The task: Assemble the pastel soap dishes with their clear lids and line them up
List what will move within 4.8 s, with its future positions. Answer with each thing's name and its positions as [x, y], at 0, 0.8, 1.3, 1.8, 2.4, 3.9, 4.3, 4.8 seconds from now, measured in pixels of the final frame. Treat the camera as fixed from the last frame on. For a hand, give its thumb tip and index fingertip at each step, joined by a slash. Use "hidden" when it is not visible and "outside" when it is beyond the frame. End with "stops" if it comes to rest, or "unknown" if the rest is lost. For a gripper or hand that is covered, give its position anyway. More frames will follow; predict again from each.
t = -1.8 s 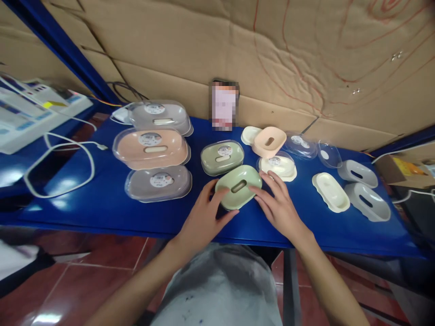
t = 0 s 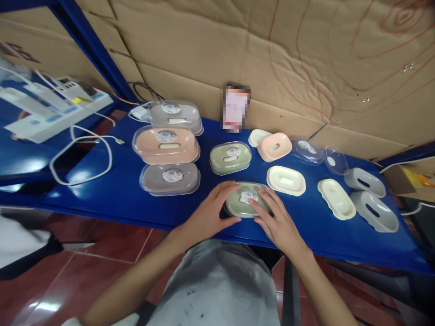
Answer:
green slotted soap tray: [246, 201] [221, 167] stops
pink slotted soap tray: [275, 147] [275, 147] [275, 147] [275, 167] [247, 198] [249, 203] [249, 203] [244, 155]
clear lid with sticker: [248, 197] [221, 164] stops
clear lid with sticker: [307, 149] [307, 149] [307, 149] [307, 149] [307, 149] [249, 199] [250, 199] [247, 151]
cream soap dish base: [286, 180] [274, 192] [256, 203] [254, 201] [250, 200] hidden hidden hidden
left hand: [239, 217]/[241, 186] [237, 207]/[249, 193] [235, 216]/[243, 213] [237, 214]/[246, 196] [235, 214]/[239, 195] [239, 218]/[240, 186] [239, 220]/[239, 187] [230, 206]/[219, 178]
right hand: [256, 217]/[249, 200] [280, 212]/[270, 200] [318, 198]/[327, 190] [275, 179]/[270, 173] [249, 221]/[237, 216] [263, 223]/[250, 215] [257, 221]/[251, 202] [251, 176]/[251, 153]

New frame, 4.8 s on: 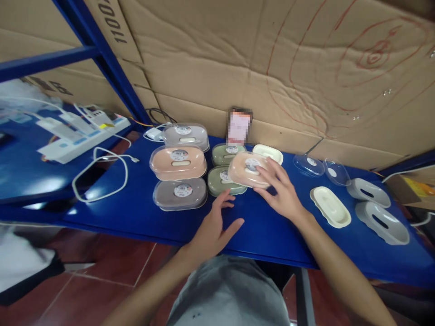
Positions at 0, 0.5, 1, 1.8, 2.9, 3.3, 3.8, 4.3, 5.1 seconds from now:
pink slotted soap tray: [250, 170] [234, 155] stops
grey slotted soap tray: [382, 223] [382, 223] [382, 223] [258, 217] [261, 220] [258, 217] [256, 219] [263, 217] [271, 207]
clear lid with sticker: [252, 167] [233, 150] stops
clear lid with sticker: [309, 165] [309, 165] [309, 165] [309, 165] [309, 165] [285, 186] [257, 214] [265, 213] [273, 203]
cream soap dish base: [269, 154] [269, 154] [263, 221] [260, 217] [262, 220] [258, 216] hidden hidden hidden
left hand: [239, 220]/[228, 192] [239, 222]/[238, 197] [247, 237]/[259, 222] [244, 235]/[255, 208] [245, 234]/[248, 226] [243, 231]/[246, 217] [248, 235]/[248, 200] [247, 234]/[251, 205] [245, 231]/[251, 205]
right hand: [258, 190]/[257, 169] [265, 173]/[266, 158] [326, 215]/[328, 201] [269, 238]/[258, 228] [312, 176]/[318, 165] [288, 199]/[291, 184] [264, 237]/[258, 221] [273, 234]/[269, 221] [276, 220]/[278, 201]

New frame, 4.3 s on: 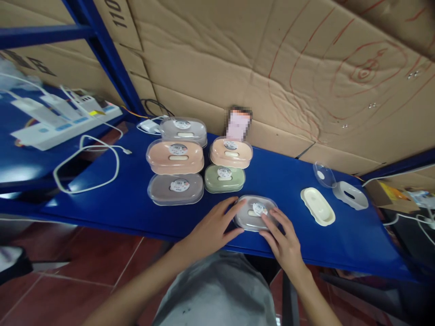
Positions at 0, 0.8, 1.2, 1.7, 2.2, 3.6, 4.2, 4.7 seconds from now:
grey slotted soap tray: [256, 214] [263, 204] [275, 155] stops
grey slotted soap tray: [350, 195] [350, 195] [350, 195] [352, 194] [294, 210] [257, 218] [268, 202] [268, 202]
clear lid with sticker: [258, 210] [265, 200] [277, 153] stops
clear lid with sticker: [324, 175] [324, 175] [324, 175] [324, 175] [324, 175] [324, 175] [322, 177] [287, 180]
cream soap dish base: [317, 206] [317, 206] [311, 195] [257, 210] [254, 213] [255, 220] [267, 201] [266, 203]
left hand: [240, 229]/[246, 201] [239, 227]/[246, 201] [238, 227]/[247, 206] [240, 233]/[252, 217] [238, 227]/[244, 213] [242, 234]/[250, 216] [255, 213]/[260, 203] [252, 214]/[259, 202]
right hand: [265, 230]/[263, 216] [268, 217]/[272, 198] [301, 191]/[312, 176] [330, 195]/[336, 183] [285, 227]/[281, 214] [258, 241]/[249, 228] [338, 172]/[326, 174] [293, 188]/[293, 177]

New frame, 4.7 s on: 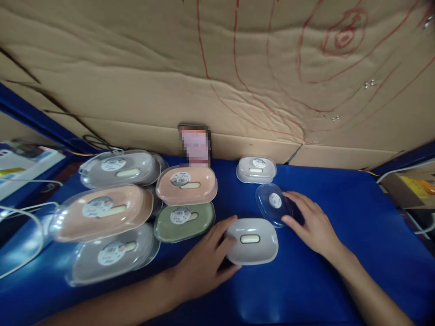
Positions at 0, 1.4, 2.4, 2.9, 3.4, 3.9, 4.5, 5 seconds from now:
pink slotted soap tray: [187, 186] [187, 186] [215, 191] [246, 216] [243, 226] [240, 237] [246, 238] [249, 232]
grey slotted soap tray: [251, 241] [247, 234] [252, 207] [255, 194] [255, 194] [255, 194] [260, 201] [268, 200]
clear lid with sticker: [184, 181] [184, 181] [224, 184] [253, 210] [266, 212] [289, 174] [302, 176] [302, 176]
clear lid with sticker: [274, 203] [249, 232] hidden hidden [258, 192] [258, 192] [277, 191] [297, 201]
cream soap dish base: [250, 239] hidden hidden hidden hidden hidden hidden [243, 200]
left hand: [232, 262]/[237, 245] [232, 266]/[245, 242] [236, 287]/[243, 286] [223, 275]/[236, 279] unknown
right hand: [282, 213]/[283, 194] [260, 259]/[248, 235] [221, 213]/[214, 181] [254, 241]/[253, 209] [271, 237]/[272, 200] [281, 201]/[283, 182] [269, 219]/[265, 206] [271, 222]/[262, 204]

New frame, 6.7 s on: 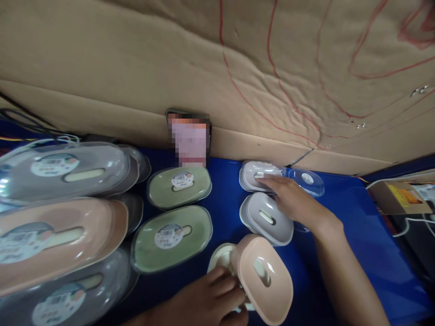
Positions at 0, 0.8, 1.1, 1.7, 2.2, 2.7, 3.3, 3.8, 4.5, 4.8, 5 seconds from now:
green slotted soap tray: [173, 238] [173, 238] [173, 238] [173, 238] [173, 238] [173, 238] [207, 245] [218, 232] [227, 251] [228, 262] [273, 266]
pink slotted soap tray: [264, 276] [264, 276] [264, 276] [264, 276] [318, 285] [286, 184] [272, 209] [279, 185] stops
grey slotted soap tray: [267, 218] [259, 220] [260, 214] [298, 187] [334, 189] stops
clear lid with sticker: [170, 235] [170, 235] [170, 235] [170, 235] [170, 235] [170, 235] [206, 242] [218, 224] [224, 213] [277, 180] [275, 174]
clear lid with sticker: [263, 171] [263, 160] [263, 160] [263, 160] [263, 160] [263, 160] [263, 160] [263, 160] [263, 160] hidden hidden
cream soap dish base: [226, 263] [230, 268] [230, 268] [232, 267] [246, 256] [264, 211] stops
left hand: [243, 318]/[243, 311] outside/[244, 317] [243, 324]/[245, 316] [242, 314]/[245, 315] [258, 297]/[261, 304] [263, 241]/[270, 240] [214, 264]/[215, 237] [223, 235]/[221, 213] [224, 223]/[227, 202] [288, 197]/[291, 179] [279, 191]/[289, 181]
right hand: [279, 193]/[255, 180] [263, 228]/[246, 210] [271, 228]/[247, 212] [322, 191]/[308, 172] [299, 308]/[303, 286] [310, 206]/[304, 194] [271, 233]/[266, 218] [242, 260]/[230, 249] [223, 295]/[222, 264] [231, 311]/[228, 278] [281, 322]/[276, 280]

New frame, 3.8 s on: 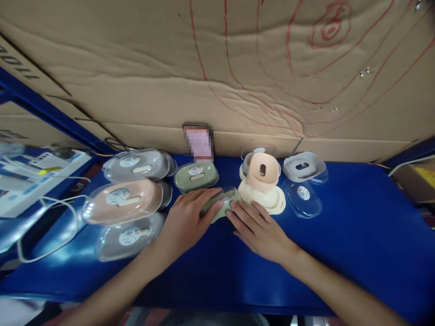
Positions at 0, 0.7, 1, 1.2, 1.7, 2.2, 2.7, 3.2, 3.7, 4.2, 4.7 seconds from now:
green slotted soap tray: [221, 208] [231, 227] [230, 232] [260, 230] [290, 162] stops
green slotted soap tray: [196, 177] [196, 177] [196, 177] [196, 177] [196, 177] [196, 177] [196, 177] [216, 208] [226, 246] [268, 204] [262, 202]
clear lid with sticker: [219, 200] [222, 190] [259, 162] [264, 161] hidden hidden hidden hidden hidden hidden hidden
clear lid with sticker: [196, 172] [196, 172] [196, 172] [196, 172] [196, 172] [196, 172] [196, 172] [214, 203] [220, 194] [221, 194] [221, 185]
cream soap dish base: hidden hidden hidden [228, 236] [233, 231] [288, 226] [300, 204] stops
left hand: [220, 204]/[221, 192] [218, 193]/[223, 181] [267, 174]/[271, 161] [268, 174]/[277, 166] [227, 248]/[232, 247] [282, 235]/[282, 232] [258, 217]/[268, 205] [215, 222]/[221, 210] [216, 209]/[225, 206] [218, 217]/[223, 204] [221, 222]/[224, 213]
right hand: [239, 230]/[227, 216] [225, 254]/[224, 232] [228, 262]/[227, 238] [259, 262]/[255, 231] [297, 179]/[294, 161] [318, 187]/[313, 170] [314, 224]/[306, 204] [249, 245]/[236, 233] [222, 284]/[222, 248] [254, 223]/[257, 204] [255, 226]/[243, 220]

